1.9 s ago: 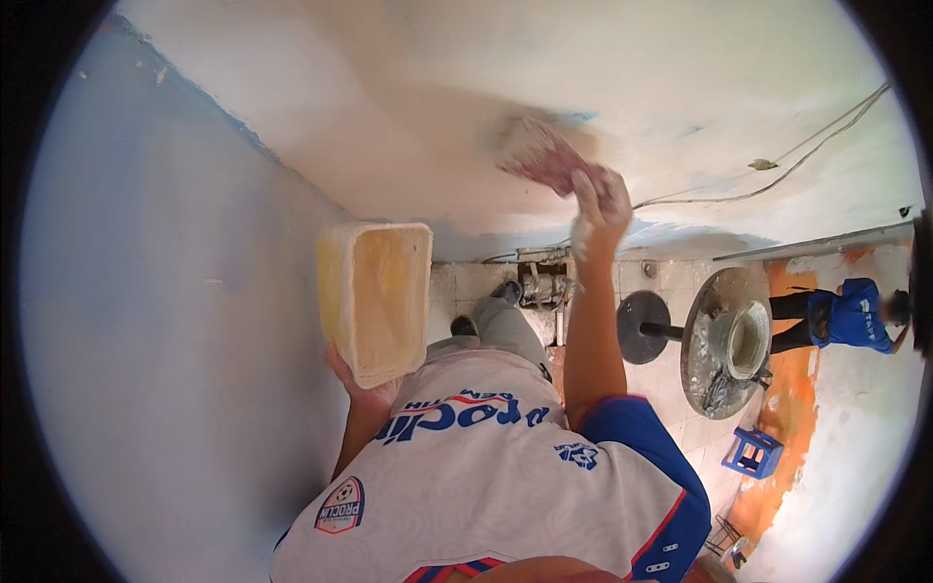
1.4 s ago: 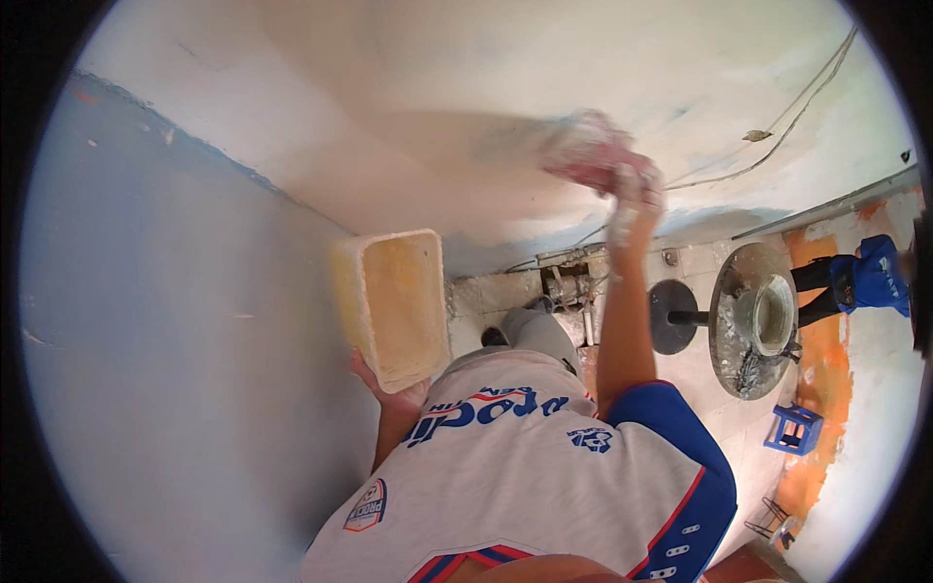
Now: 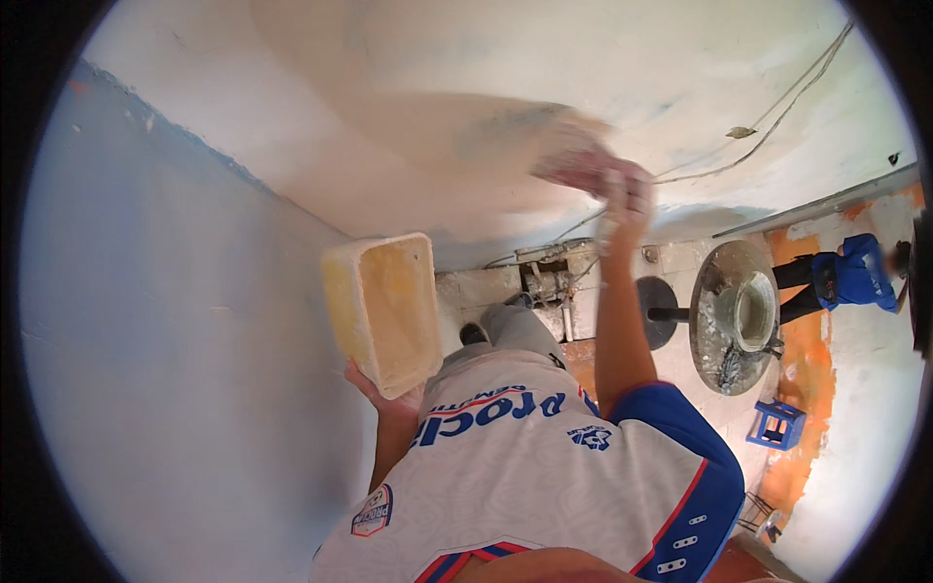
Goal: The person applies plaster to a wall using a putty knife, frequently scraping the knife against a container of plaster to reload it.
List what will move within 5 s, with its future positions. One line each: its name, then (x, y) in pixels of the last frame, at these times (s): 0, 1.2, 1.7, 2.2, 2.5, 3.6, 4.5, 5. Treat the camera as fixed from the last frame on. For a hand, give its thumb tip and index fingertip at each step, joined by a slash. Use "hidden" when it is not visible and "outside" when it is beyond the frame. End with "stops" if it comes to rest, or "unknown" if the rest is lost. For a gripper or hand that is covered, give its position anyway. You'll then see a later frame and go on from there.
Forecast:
yellow plastic plaster tub: (383, 310) (394, 306) (410, 287) (519, 315) (609, 335) (652, 376) (552, 349) (474, 280)
red putty knife: (577, 160) (590, 143) (534, 226) (637, 361) (673, 387) (691, 401) (657, 368) (596, 279)
left hand: (347, 350)/(371, 316) (350, 351)/(378, 317) (371, 336)/(396, 300) (461, 374)/(492, 327) (543, 395)/(577, 343) (595, 432)/(622, 379) (505, 405)/(528, 359) (417, 333)/(452, 293)
right hand: (608, 169)/(615, 159) (616, 158)/(620, 154) (578, 219)/(577, 205) (643, 388)/(639, 396) (686, 401)/(680, 415) (705, 416)/(699, 421) (675, 379)/(673, 381) (629, 279)/(626, 276)

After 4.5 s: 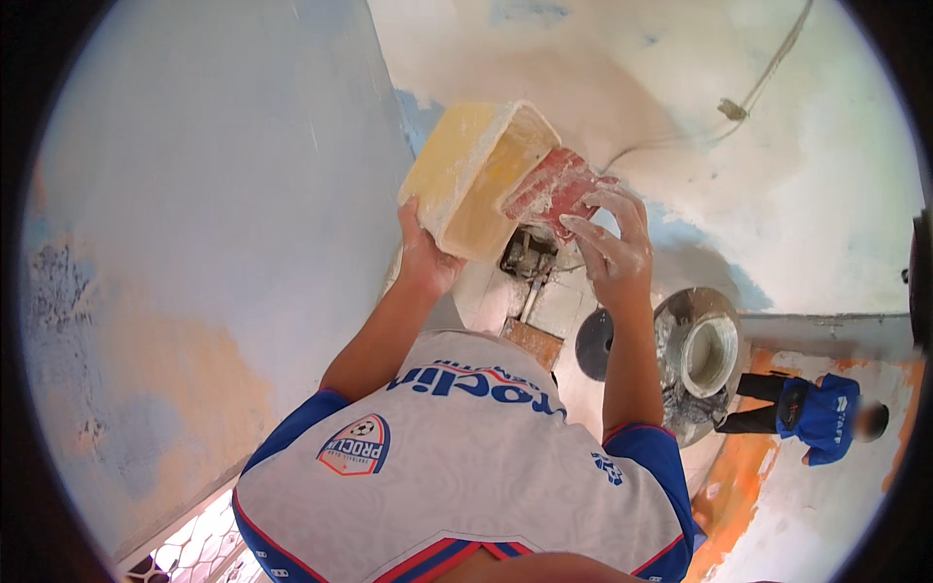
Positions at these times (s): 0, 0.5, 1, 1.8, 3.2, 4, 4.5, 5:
yellow plastic plaster tub: (478, 178) (450, 102) (403, 115) (384, 125) (378, 114) (373, 109) (374, 113) (373, 119)
red putty knife: (557, 194) (523, 76) (535, 53) (539, 43) (547, 52) (552, 50) (599, 59) (613, 77)
left hand: (411, 195)/(455, 184) (386, 113)/(429, 110) (347, 120)/(386, 112) (328, 129)/(368, 124) (329, 125)/(365, 117) (326, 120)/(360, 113) (320, 123)/(354, 115) (319, 127)/(355, 122)
right hand: (576, 233)/(570, 217) (552, 89)/(544, 73) (556, 52)/(557, 48) (563, 52)/(566, 49) (566, 63)/(568, 63) (572, 60)/(578, 58) (610, 72)/(611, 71) (621, 89)/(621, 89)

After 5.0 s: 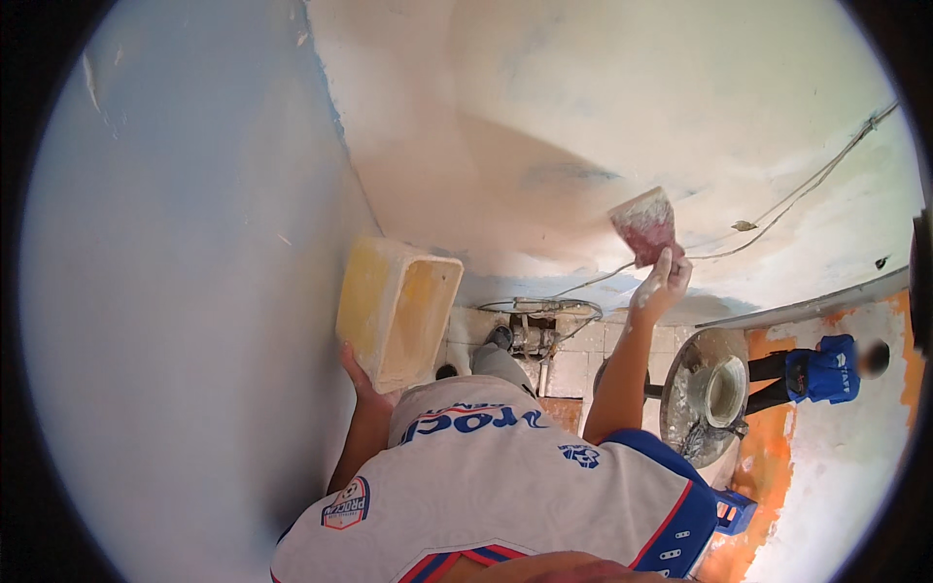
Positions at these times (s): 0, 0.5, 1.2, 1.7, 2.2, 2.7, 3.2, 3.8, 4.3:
yellow plastic plaster tub: (398, 310) (406, 311) (401, 312) (402, 311) (400, 313) (385, 319) (395, 321) (416, 328) (456, 313)
red putty knife: (647, 227) (607, 235) (632, 212) (646, 222) (628, 223) (596, 223) (569, 212) (536, 196) (671, 265)
left hand: (343, 338)/(375, 314) (351, 337)/(381, 312) (347, 338)/(380, 313) (348, 340)/(381, 315) (347, 341)/(377, 317) (340, 340)/(369, 316) (349, 342)/(378, 320) (370, 350)/(401, 331) (420, 334)/(450, 312)
right hand: (658, 243)/(656, 239) (631, 249)/(631, 248) (646, 232)/(645, 229) (652, 238)/(651, 234) (635, 243)/(634, 239) (618, 238)/(619, 235) (603, 222)/(606, 222) (562, 209)/(568, 213) (700, 284)/(708, 280)

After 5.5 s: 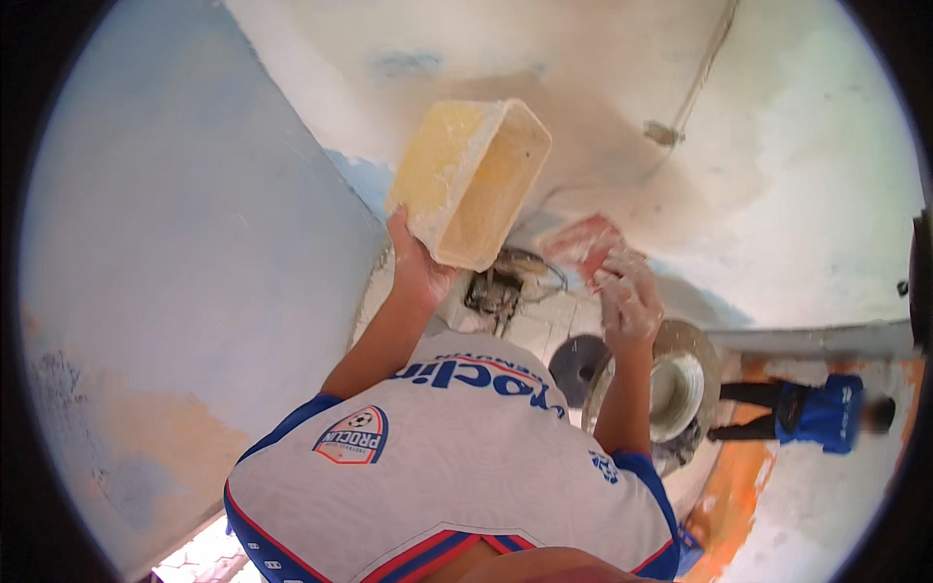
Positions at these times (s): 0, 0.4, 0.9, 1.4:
yellow plastic plaster tub: (469, 181) (450, 163) (455, 178) (450, 165)
red putty knife: (586, 246) (580, 224) (571, 223) (539, 213)
left hand: (397, 201)/(440, 183) (390, 201)/(428, 180) (398, 221)/(430, 198) (391, 212)/(428, 183)
right hand: (606, 278)/(608, 272) (576, 272)/(574, 263) (567, 270)/(560, 260) (545, 269)/(533, 257)

